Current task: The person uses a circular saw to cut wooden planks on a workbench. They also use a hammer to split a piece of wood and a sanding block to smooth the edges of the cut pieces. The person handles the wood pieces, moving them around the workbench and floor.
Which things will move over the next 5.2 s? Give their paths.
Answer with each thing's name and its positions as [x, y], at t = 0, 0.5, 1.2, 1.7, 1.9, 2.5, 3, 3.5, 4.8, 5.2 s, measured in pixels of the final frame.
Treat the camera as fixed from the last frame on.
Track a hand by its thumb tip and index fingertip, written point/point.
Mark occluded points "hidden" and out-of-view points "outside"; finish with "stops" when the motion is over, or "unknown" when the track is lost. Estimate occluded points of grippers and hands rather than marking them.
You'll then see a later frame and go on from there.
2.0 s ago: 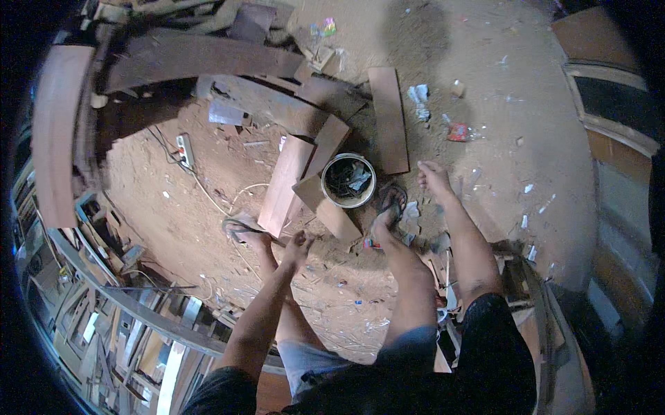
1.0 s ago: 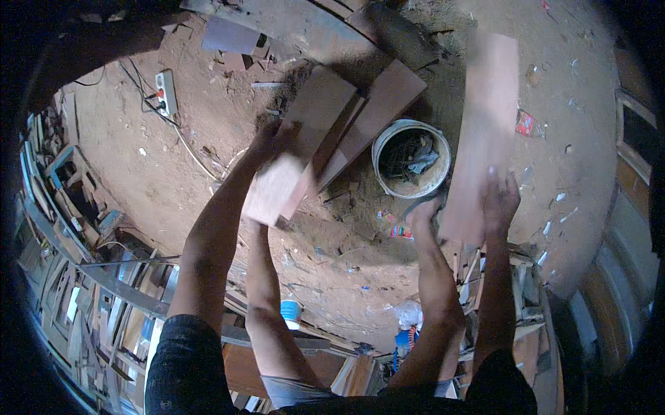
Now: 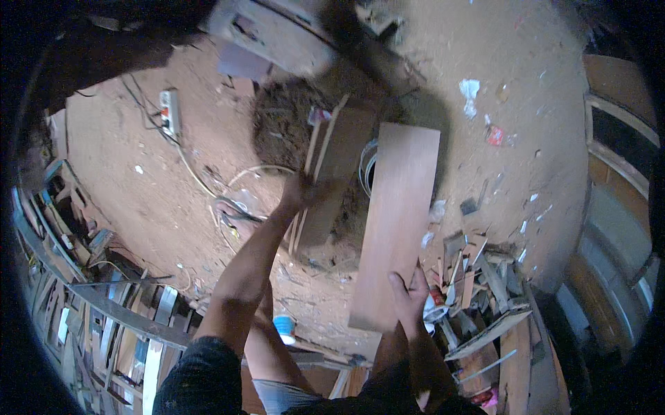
smooth reddish plank: [397, 223] [193, 394] hidden hidden hidden hidden hidden hidden hidden hidden
bundle of short planks: [332, 176] [164, 278] hidden hidden hidden hidden hidden hidden hidden hidden
left hand: [335, 184]/[318, 169] [184, 362]/[199, 336] unknown
right hand: [393, 279]/[402, 267] outside/[263, 413] unknown

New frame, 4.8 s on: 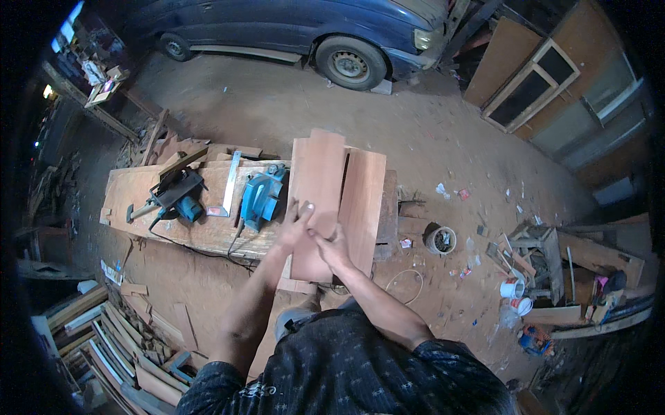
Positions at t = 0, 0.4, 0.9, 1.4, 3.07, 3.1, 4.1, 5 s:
smooth reddish plank: [320, 202] [363, 219] hidden hidden hidden hidden hidden hidden
bundle of short planks: [300, 187] [316, 203] [351, 210] [320, 244] [136, 226] [136, 226] hidden hidden
left hand: [308, 207]/[291, 202] [324, 242]/[297, 216] [335, 254]/[316, 239] [252, 337]/[245, 338] [137, 317]/[140, 319] [133, 315]/[136, 316] [112, 183]/[110, 181] [114, 177]/[114, 176]
right hand: [310, 231]/[328, 219] [360, 240]/[373, 231] [344, 235]/[370, 214] [334, 225]/[355, 208] [129, 232]/[134, 229] [130, 232]/[135, 228] [124, 167]/[128, 166] [152, 149]/[152, 150]

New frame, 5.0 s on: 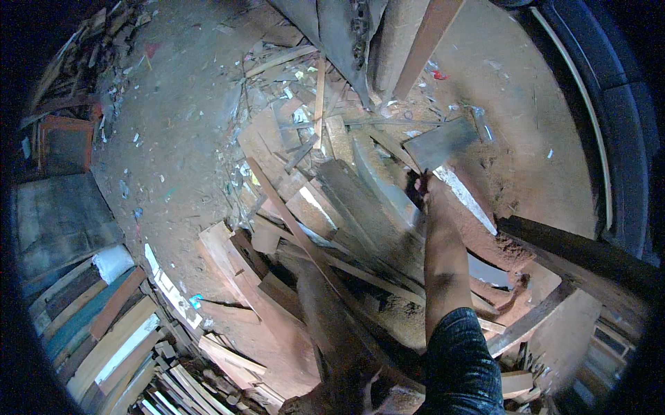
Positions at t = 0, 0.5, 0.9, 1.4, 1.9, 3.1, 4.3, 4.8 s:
cracked plank with one grey face: [441, 142] [435, 178] [476, 250] outside outside outside outside outside
left hand: [389, 374]/[373, 350] [390, 379]/[373, 355] [398, 378]/[374, 354] outside outside outside outside outside
right hand: [428, 169]/[424, 171] [442, 192]/[434, 192] [471, 336]/[476, 317] outside unknown

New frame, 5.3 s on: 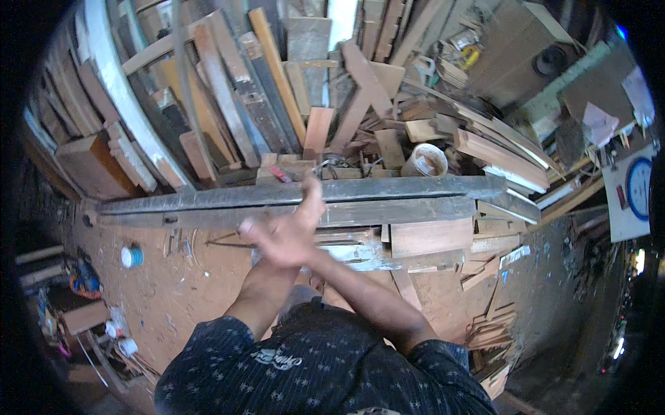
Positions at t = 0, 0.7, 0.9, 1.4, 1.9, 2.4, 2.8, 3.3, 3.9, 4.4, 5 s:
wide reddish board: [430, 238] [430, 238] [430, 238] [430, 238] [430, 238] [430, 238] [430, 238] [441, 236] [406, 261] [404, 275] [428, 244]
wide greyish grained board: hidden hidden hidden hidden hidden hidden hidden hidden [439, 229] [440, 247] [431, 265]
left hand: [304, 172]/[315, 172] [377, 276]/[368, 276] [458, 337]/[446, 340] [529, 404]/[523, 408] [563, 353]/[557, 359] [539, 349]/[524, 361] [458, 310]/[455, 316] [407, 254]/[403, 251] [382, 281]/[383, 279] [381, 280]/[373, 284] [399, 276]/[397, 279]
right hand: [289, 204]/[301, 182] [415, 371]/[410, 371] [389, 392]/[384, 392] [401, 383]/[396, 382] [435, 369]/[428, 369] [443, 341]/[439, 342] [462, 294]/[457, 294] [468, 249]/[461, 249] [457, 268]/[458, 264] [452, 251]/[450, 249] [456, 270]/[462, 260]

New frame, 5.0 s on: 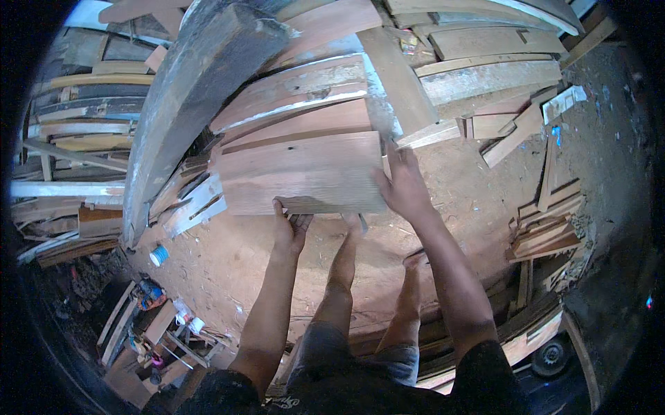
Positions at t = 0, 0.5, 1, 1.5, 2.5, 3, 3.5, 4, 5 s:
plank with glossy yellow face: [327, 28] [332, 20] [373, 46] [449, 185] [494, 297] [536, 319] [497, 376] outside [514, 370]
plank with white painted edge: [291, 91] [291, 91] [291, 91] [287, 91] [434, 87] [570, 318] [517, 379] outside [517, 359]
left hand: [276, 200]/[294, 199] [291, 144]/[262, 139] [293, 142]/[265, 137] [271, 96]/[272, 102] [422, 73]/[415, 75] [525, 323]/[523, 270] [489, 373]/[512, 339] [454, 396]/[473, 358] [378, 361]/[367, 335]
right hand: [379, 166]/[392, 138] [317, 54]/[320, 10] [381, 76]/[384, 29] [458, 212]/[448, 193] [478, 319]/[479, 308] [514, 335]/[509, 317] [509, 377]/[499, 349] outside/[460, 400] [494, 362]/[503, 367]

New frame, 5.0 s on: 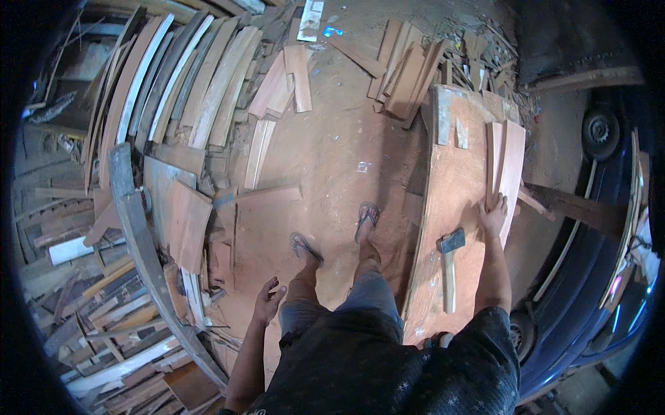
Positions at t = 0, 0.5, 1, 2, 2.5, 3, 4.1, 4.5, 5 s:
thick plank with green stripe: [268, 195] [268, 195] [262, 197] [263, 249] [373, 275] [468, 268] [483, 211] [466, 175] [461, 162]
left hand: [283, 288]/[274, 279] [295, 289]/[286, 281] [274, 287]/[270, 285] [257, 238]/[276, 237] [334, 215]/[352, 202] [436, 193]/[446, 200] [445, 159]/[443, 139] [438, 181]/[437, 168] [450, 204]/[426, 187]
right hand: [479, 202]/[502, 194] [344, 218]/[348, 203] [286, 196]/[286, 185] [302, 280]/[290, 289] [392, 308]/[387, 282] [473, 268]/[447, 264] [462, 257]/[461, 261] [450, 233]/[454, 234] [445, 214]/[449, 212]

